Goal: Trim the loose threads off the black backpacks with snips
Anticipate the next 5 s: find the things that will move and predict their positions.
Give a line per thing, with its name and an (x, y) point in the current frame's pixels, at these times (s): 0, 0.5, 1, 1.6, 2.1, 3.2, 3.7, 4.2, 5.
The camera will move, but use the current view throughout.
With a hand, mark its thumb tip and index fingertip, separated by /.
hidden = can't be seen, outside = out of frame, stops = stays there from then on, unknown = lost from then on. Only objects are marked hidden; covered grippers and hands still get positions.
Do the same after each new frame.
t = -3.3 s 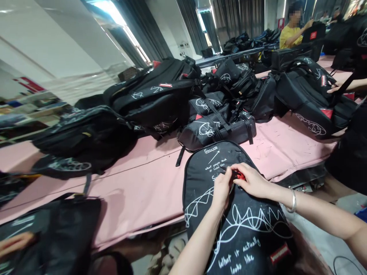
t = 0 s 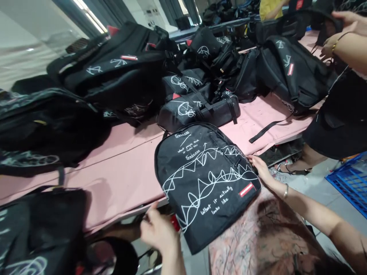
black thread snips with red ribbon: (213, 181) (266, 189) (262, 182) (274, 174) (267, 194) (262, 190) (258, 186) (268, 188) (270, 185)
left hand: (157, 208)/(164, 205) (250, 207)/(245, 184) (251, 201)/(238, 180) (257, 189)/(260, 183) (248, 176)/(250, 182) (252, 176)/(253, 181) (253, 176)/(252, 181) (245, 175)/(250, 171) (240, 169)/(242, 179)
right hand: (253, 160)/(248, 157) (266, 198)/(260, 199) (265, 182)/(267, 186) (271, 177)/(272, 178) (267, 197)/(265, 200) (263, 193)/(262, 196) (260, 190)/(261, 195) (266, 189)/(268, 193) (263, 184)/(264, 188)

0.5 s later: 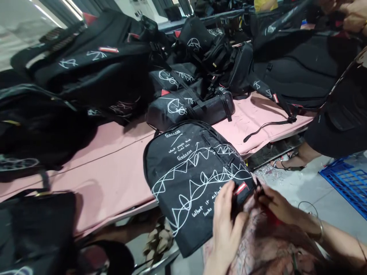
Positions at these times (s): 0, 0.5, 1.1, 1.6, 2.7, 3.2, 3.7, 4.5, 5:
black thread snips with red ribbon: (260, 189) (256, 182) (269, 174) (261, 194) (256, 190) (252, 186) (262, 188) (264, 185) (257, 174)
left hand: (243, 209)/(238, 186) (245, 202)/(231, 181) (251, 190)/(254, 183) (242, 177)/(243, 182) (246, 176)/(246, 181) (247, 177)/(246, 182) (238, 175)/(244, 172) (233, 170)/(236, 180) (229, 198)/(231, 200)
right hand: (260, 198)/(254, 200) (259, 182)/(262, 186) (265, 177)/(266, 177) (261, 197)/(259, 200) (257, 193)/(256, 196) (254, 191)/(256, 196) (260, 189)/(263, 193) (257, 184)/(258, 188) (257, 176)/(260, 175)

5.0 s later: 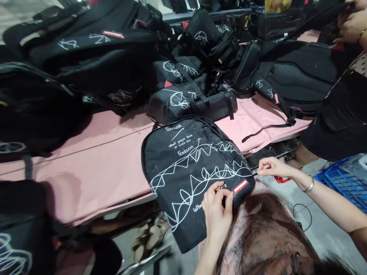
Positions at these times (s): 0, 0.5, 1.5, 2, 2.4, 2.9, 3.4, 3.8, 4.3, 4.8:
black backpack with white scribble print: (195, 178) (194, 177) (192, 179) (192, 180) (192, 180) (191, 180) (190, 181) (189, 181) (189, 183) (187, 187)
black thread snips with red ribbon: (259, 173) (256, 169) (246, 176) (259, 177) (256, 177) (254, 177) (245, 183) (240, 190) (252, 204) (244, 208)
left hand: (230, 195)/(232, 197) (229, 196)/(231, 198) (224, 197)/(228, 200) (224, 196)/(228, 201) (224, 197)/(228, 201) (224, 196)/(228, 201) (223, 197)/(228, 202) (223, 198)/(227, 202) (221, 196)/(226, 203) (224, 200)/(227, 205)
right hand: (259, 175)/(261, 174) (254, 175)/(256, 173) (240, 186)/(243, 183) (258, 180)/(255, 176) (254, 178)/(251, 178) (255, 178)/(252, 176) (248, 183)/(245, 182) (244, 190)/(240, 189) (251, 207)/(248, 202) (244, 208)/(242, 208)

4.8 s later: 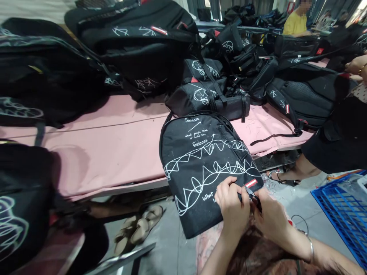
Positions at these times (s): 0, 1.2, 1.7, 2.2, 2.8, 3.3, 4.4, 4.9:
black backpack with white scribble print: (208, 172) (212, 175) (217, 175) (212, 166) (206, 177) (207, 176) (205, 182) (206, 180)
black thread snips with red ribbon: (255, 201) (253, 160) (259, 160) (258, 155) (208, 125) (208, 126) (207, 134) (194, 141)
left hand: (240, 189)/(243, 194) (188, 205)/(190, 199) (173, 179)/(164, 170) (160, 128)/(168, 132) (185, 149)/(189, 151) (184, 138)/(188, 139) (180, 141)/(186, 144) (177, 139)/(183, 142)
right hand: (255, 201)/(254, 200) (251, 162)/(250, 158) (254, 161)/(253, 159) (251, 158)/(249, 156) (195, 128)/(202, 136) (197, 128)/(195, 122) (198, 138)/(201, 132) (201, 144)/(202, 141)

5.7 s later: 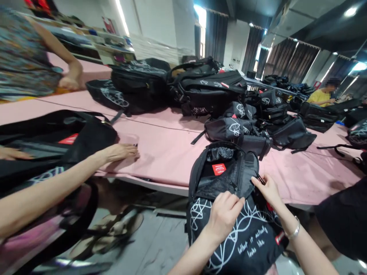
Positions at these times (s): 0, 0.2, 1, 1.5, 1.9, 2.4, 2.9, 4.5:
black backpack with white scribble print: (235, 214) (233, 212) (233, 217) (233, 215) (231, 209) (250, 219) (251, 219) (261, 232)
black thread snips with red ribbon: (260, 180) (265, 188) (276, 216) (272, 246) (265, 264) (314, 222) (255, 181) (270, 193)
left hand: (242, 203)/(246, 201) (241, 213)/(245, 209) (231, 225)/(228, 236) (211, 238)/(212, 257) (243, 189)/(236, 182) (266, 257)/(256, 228) (263, 265)/(255, 233) unknown
right hand: (253, 178)/(259, 182) (256, 188)/(262, 193) (263, 215)/(269, 217) (255, 244)/(261, 242) (244, 268)/(250, 267) (302, 227)/(298, 232) (253, 182)/(254, 182) (271, 195)/(275, 199)

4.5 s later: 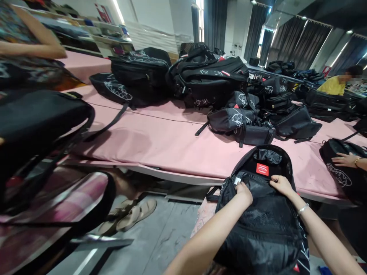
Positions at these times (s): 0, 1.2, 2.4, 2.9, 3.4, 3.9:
black backpack with white scribble print: (263, 214) (259, 206) (251, 184) (252, 182) (257, 186) (260, 185)
black thread snips with red ribbon: (271, 180) (285, 157) (289, 155) (258, 185) (271, 185) (293, 171)
right hand: (272, 182)/(276, 186) (286, 159)/(283, 154) (288, 157)/(281, 150) (263, 177)/(256, 174) (272, 179)/(266, 180) (285, 168)/(286, 175)

